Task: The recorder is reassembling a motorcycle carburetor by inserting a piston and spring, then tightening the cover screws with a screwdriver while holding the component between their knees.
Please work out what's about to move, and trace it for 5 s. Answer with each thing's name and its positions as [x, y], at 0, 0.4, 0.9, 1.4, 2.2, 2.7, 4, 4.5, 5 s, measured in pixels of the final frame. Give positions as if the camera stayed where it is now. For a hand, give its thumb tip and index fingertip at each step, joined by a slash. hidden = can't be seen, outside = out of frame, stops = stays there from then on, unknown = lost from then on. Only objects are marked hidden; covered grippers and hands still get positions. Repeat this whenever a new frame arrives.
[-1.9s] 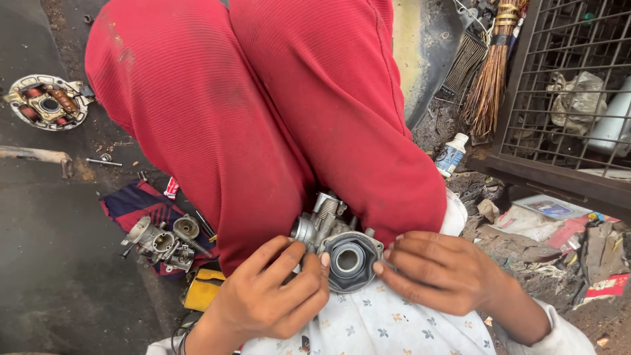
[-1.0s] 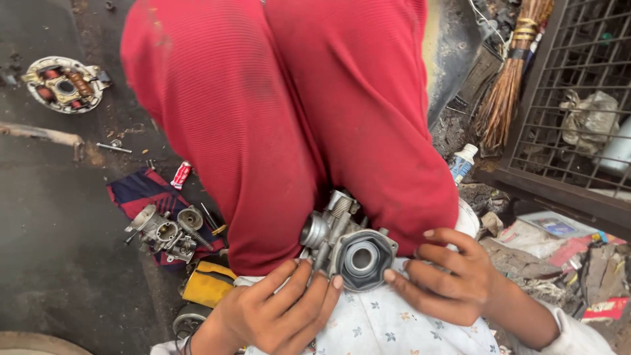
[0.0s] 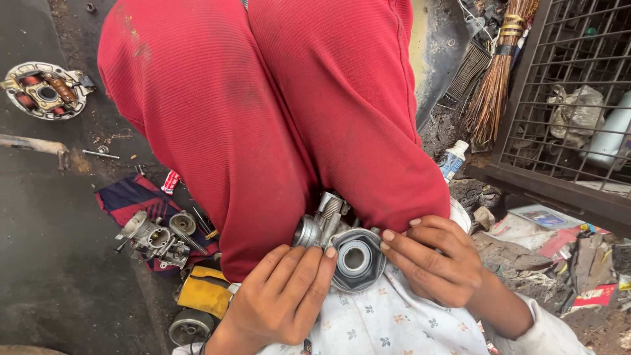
silver carburetor body: [343, 247] [344, 253] [346, 258] [343, 249] [350, 233] [356, 228] [362, 264] hidden hidden
left hand: [320, 275]/[327, 249] [322, 274]/[331, 248] [324, 277]/[333, 262] [325, 283]/[323, 281] [334, 292]/[340, 281] [343, 296]/[345, 279] [344, 238]/[344, 222] unknown
right hand: [388, 248]/[388, 240] [391, 251]/[371, 231] [406, 265]/[379, 243] [414, 271]/[395, 256] [398, 286]/[389, 281] [395, 294]/[374, 281] [419, 239]/[420, 220] [397, 203]/[399, 209] [456, 168]/[452, 156]

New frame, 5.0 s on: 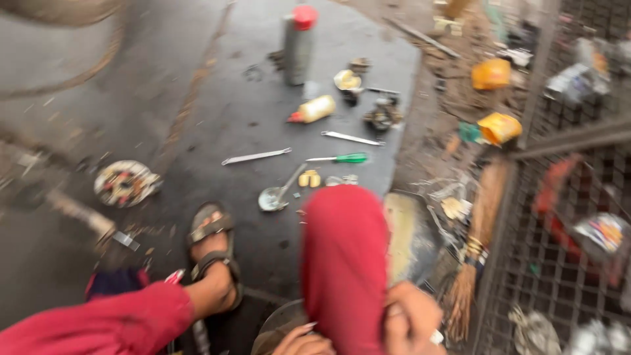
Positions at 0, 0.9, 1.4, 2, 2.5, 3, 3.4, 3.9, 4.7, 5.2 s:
silver carburetor body: hidden [228, 339] [309, 274] [315, 325] [207, 333] [252, 241] [240, 227] [283, 239] [351, 303] [348, 307]
round grey metal carburetor cover: [271, 199] [271, 199] [271, 199] [271, 199] [271, 199] [271, 199] [264, 197] [313, 168] [348, 245] [417, 226]
right hand: [395, 306]/[394, 295] [423, 251]/[431, 221] [359, 258]/[345, 225] [358, 250]/[351, 226] [351, 243]/[353, 232] [279, 226]/[272, 207] [271, 209]/[268, 202] [335, 167]/[324, 162] [373, 245]/[363, 241] [456, 231]/[436, 220]

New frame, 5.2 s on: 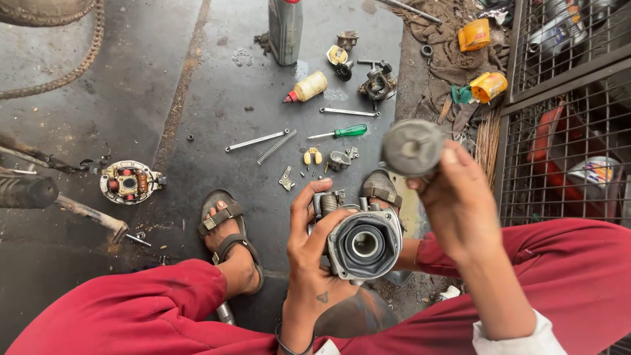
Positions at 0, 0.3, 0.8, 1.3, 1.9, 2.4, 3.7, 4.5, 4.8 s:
silver carburetor body: [361, 240] [342, 224] [341, 226] [342, 227] [341, 234] [342, 234] [354, 248] [354, 241] [353, 238]
round grey metal carburetor cover: [412, 148] [411, 172] [366, 190] [362, 198] [354, 215] [352, 225] [363, 237] [360, 228] [359, 226]
left hand: [373, 255]/[351, 210] [368, 239]/[337, 201] [364, 234]/[335, 202] [363, 240]/[337, 200] [359, 244]/[334, 203] [365, 245]/[335, 204] [367, 260]/[349, 213] [364, 256]/[348, 210] [361, 253]/[346, 209]
right hand: [448, 154]/[429, 151] [457, 157]/[433, 134] [398, 179]/[378, 172] [372, 213]/[365, 178] [361, 250]/[361, 191] [354, 263]/[361, 196] [380, 272]/[354, 210] [377, 265]/[350, 204] [375, 261]/[350, 200]

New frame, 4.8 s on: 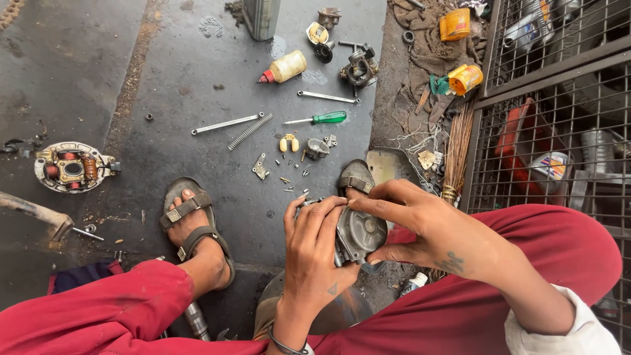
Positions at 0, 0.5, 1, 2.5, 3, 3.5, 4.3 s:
silver carburetor body: [349, 237] [309, 232] [261, 216] [234, 216] [264, 222] [281, 247] [246, 224]
round grey metal carburetor cover: [363, 230] [323, 221] [256, 221] [228, 218] [263, 225] [282, 252] [239, 225]
small cover screws: [305, 190] [305, 190] [308, 182] [291, 169] hidden hidden [318, 165]
left hand: [356, 252]/[343, 207] [335, 243]/[299, 199] [291, 223]/[229, 198] [263, 212]/[204, 199] [283, 232]/[229, 210] [258, 252]/[251, 238] [271, 219]/[222, 210]
right hand: [374, 264]/[349, 198] [388, 126]/[384, 120] [298, 195]/[305, 191] [294, 175]/[295, 170] [291, 175]/[293, 170] [291, 152]/[295, 149] [317, 166]/[316, 160]

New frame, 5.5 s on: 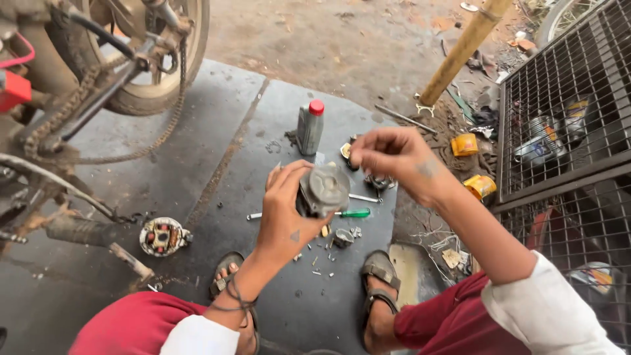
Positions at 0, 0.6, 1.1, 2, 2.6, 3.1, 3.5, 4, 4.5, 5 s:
round grey metal carburetor cover: [327, 185] [331, 206] [334, 209] [332, 204] [336, 208] [334, 209] [330, 198] [324, 190] stops
small cover screws: hidden [351, 184] [344, 185] [340, 181] [339, 179] [337, 178] [336, 177] hidden hidden hidden
left hand: [331, 210]/[315, 173] [326, 224]/[318, 184] [326, 224]/[321, 185] [324, 219]/[315, 183] [325, 221]/[319, 185] [321, 220]/[319, 185] [325, 215]/[311, 179] [331, 209]/[305, 173] [336, 209]/[305, 174] [332, 213]/[305, 179]
right hand: [356, 159]/[354, 155] [357, 187]/[356, 185] [352, 187]/[349, 187] [344, 178]/[353, 195] [343, 181]/[352, 195] [343, 187]/[348, 191] [345, 175]/[350, 183] [364, 170]/[354, 167] [330, 220]/[321, 203] [329, 217]/[323, 204]

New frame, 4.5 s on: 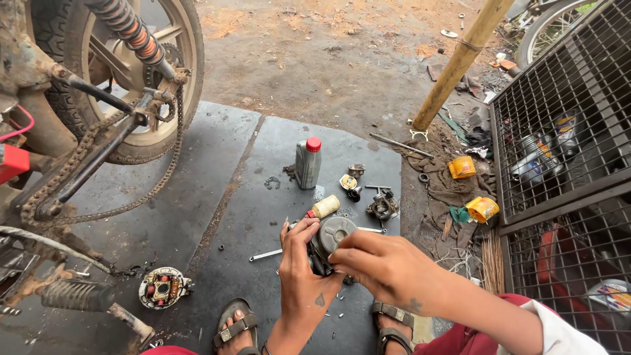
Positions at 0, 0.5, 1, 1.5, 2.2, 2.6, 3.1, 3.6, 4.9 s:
silver carburetor body: [323, 248] [325, 250] [322, 247] [333, 244] [333, 239] [337, 240] [312, 238] [323, 229] [300, 226]
round grey metal carburetor cover: [337, 234] [336, 234] [332, 234] [359, 257] [350, 240] [356, 249] [315, 224] [326, 215] [307, 208]
left hand: [349, 258]/[315, 224] [346, 261]/[315, 228] [344, 259]/[311, 228] [340, 261]/[340, 248] [354, 259]/[328, 230] [361, 264]/[333, 234] [333, 243]/[294, 217] [341, 233]/[306, 210] [324, 230]/[283, 207]
right hand: [346, 275]/[335, 257] [344, 269]/[336, 256] [350, 261]/[341, 249] [351, 258]/[331, 258] [350, 251]/[330, 250] [356, 249]/[339, 249] [388, 221]/[380, 220] [369, 235]/[359, 224] [321, 242]/[315, 227]

